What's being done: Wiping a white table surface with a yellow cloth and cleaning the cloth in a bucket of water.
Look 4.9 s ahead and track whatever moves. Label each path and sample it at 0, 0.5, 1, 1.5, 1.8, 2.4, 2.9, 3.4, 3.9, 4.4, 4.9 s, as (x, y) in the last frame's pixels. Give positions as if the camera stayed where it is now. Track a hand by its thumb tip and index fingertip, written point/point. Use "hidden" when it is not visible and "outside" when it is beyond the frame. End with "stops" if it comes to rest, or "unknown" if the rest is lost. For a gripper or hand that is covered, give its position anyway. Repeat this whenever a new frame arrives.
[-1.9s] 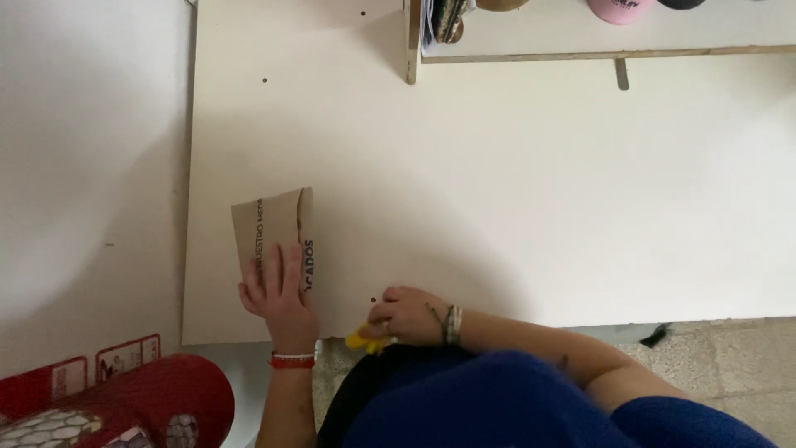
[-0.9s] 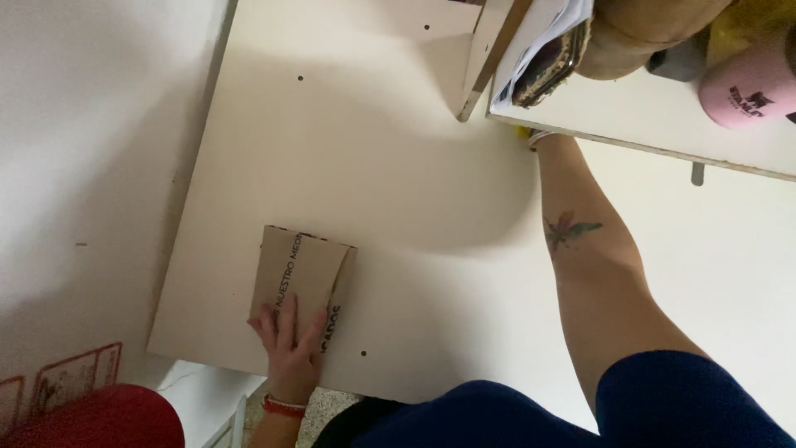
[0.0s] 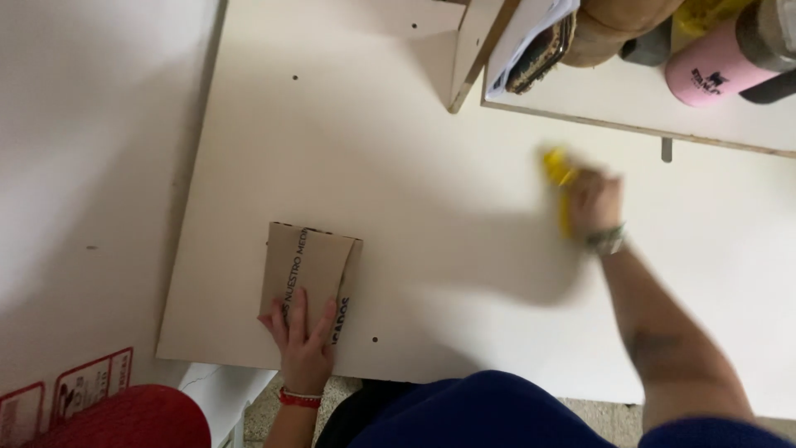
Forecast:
yellow cloth: (561, 180) (496, 128) (379, 271) outside outside outside outside outside outside outside outside
folded brown paper bag: (310, 280) (314, 279) (303, 247) (293, 229) (303, 208) (303, 208) (303, 208) (303, 208) (303, 208) (303, 208) hidden
left hand: (320, 329)/(334, 304) (323, 330)/(338, 307) (315, 342)/(321, 317) (327, 348)/(327, 321) outside/(421, 444) outside outside outside outside (728, 431)/(731, 403) unknown
right hand: (574, 181)/(574, 179) (511, 129)/(509, 112) (400, 275)/(371, 261) outside outside outside outside outside outside outside outside

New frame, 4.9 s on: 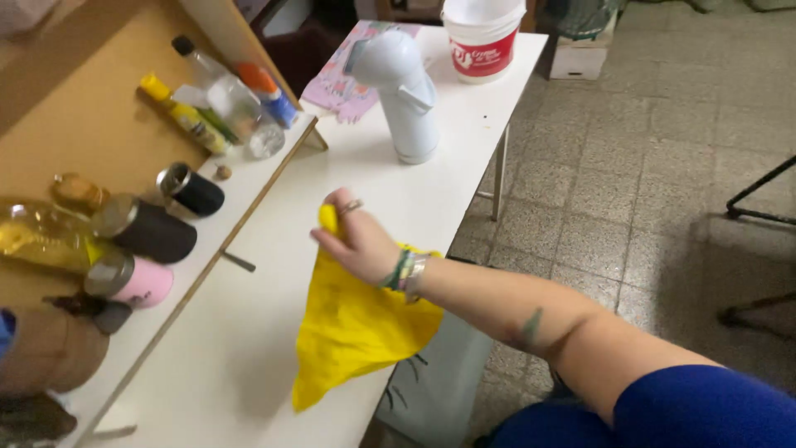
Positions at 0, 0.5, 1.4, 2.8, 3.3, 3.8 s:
yellow cloth: (353, 317) (332, 283) hidden hidden hidden hidden
right hand: (324, 238)/(333, 209) (468, 274)/(458, 251) outside outside outside outside

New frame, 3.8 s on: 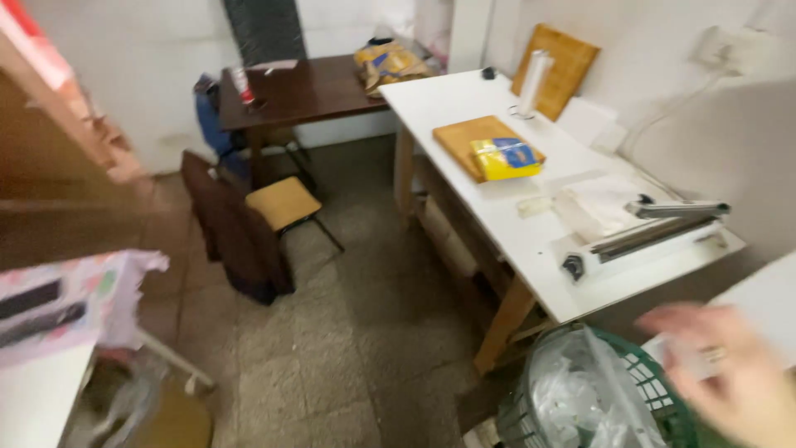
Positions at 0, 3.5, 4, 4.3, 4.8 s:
yellow cloth: hidden outside outside outside (122, 288)
pale blue-white thermos jug: hidden (42, 165) (78, 151) stops
right hand: (678, 352)/(665, 319) outside outside outside (114, 301)/(142, 270)

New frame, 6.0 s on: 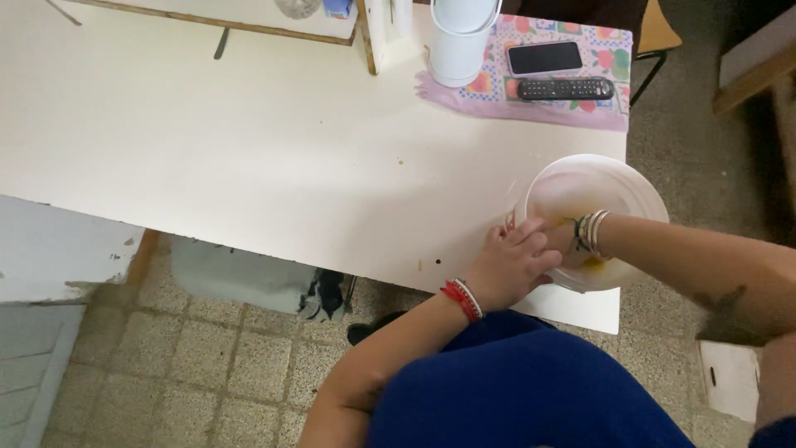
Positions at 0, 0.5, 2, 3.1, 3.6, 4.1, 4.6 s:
yellow cloth: (585, 255) (588, 234) (543, 244) (585, 226) (593, 229) (600, 241) (617, 255)
left hand: (549, 282)/(552, 263) (552, 283)/(555, 264) (548, 280)/(548, 261) (563, 226)/(573, 196) (595, 220)/(595, 185) (584, 258)/(626, 196) (608, 229)/(640, 200)
right hand: (557, 250)/(547, 232) (586, 222)/(576, 204) (542, 258)/(529, 246) (598, 267)/(603, 221) (594, 259)/(574, 208) (590, 263)/(601, 208) (627, 243)/(578, 224)

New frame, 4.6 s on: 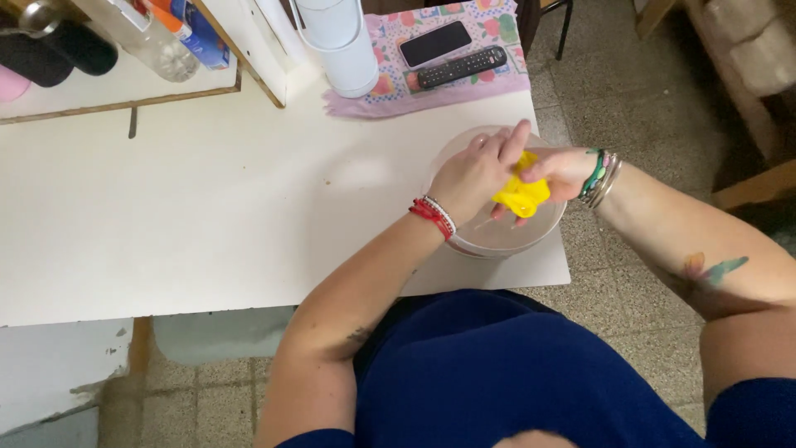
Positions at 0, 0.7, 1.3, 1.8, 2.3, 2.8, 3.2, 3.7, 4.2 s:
yellow cloth: (522, 189) (502, 182) (504, 175) (515, 167) (502, 173) (493, 179) (523, 172) (506, 167) (496, 171)
left hand: (506, 168)/(520, 132) (488, 177)/(488, 173) (484, 186)/(483, 158) (490, 156)/(487, 146) (482, 168)/(485, 167) (489, 181)/(486, 171) (484, 156)/(490, 137) (479, 157)/(477, 151) (476, 181)/(479, 172)
right hand: (522, 175)/(482, 173) (495, 202)/(497, 174) (506, 187)/(481, 161) (499, 205)/(490, 190) (487, 200)/(493, 178) (493, 184)/(488, 160) (539, 149)/(486, 143) (487, 206)/(494, 185) (486, 182)/(494, 164)

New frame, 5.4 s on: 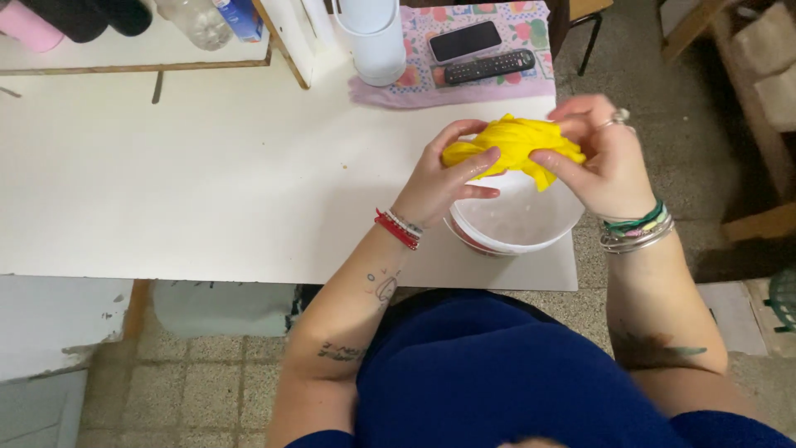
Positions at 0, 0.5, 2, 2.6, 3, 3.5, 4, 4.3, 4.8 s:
yellow cloth: (514, 148) (386, 190) outside (15, 295) (24, 244) (6, 216) outside (82, 152) (205, 72)
left hand: (494, 162)/(489, 127) (396, 234)/(382, 198) outside outside outside outside outside/(1, 148) outside/(18, 147) (6, 172)/outside
right hand: (541, 156)/(553, 122) (439, 178)/(439, 170) (11, 326)/(9, 322) (48, 255)/(44, 188) (114, 216)/(96, 192) (67, 149)/(75, 154) (91, 165)/(110, 170) (147, 156)/(141, 143) (209, 64)/(216, 44)

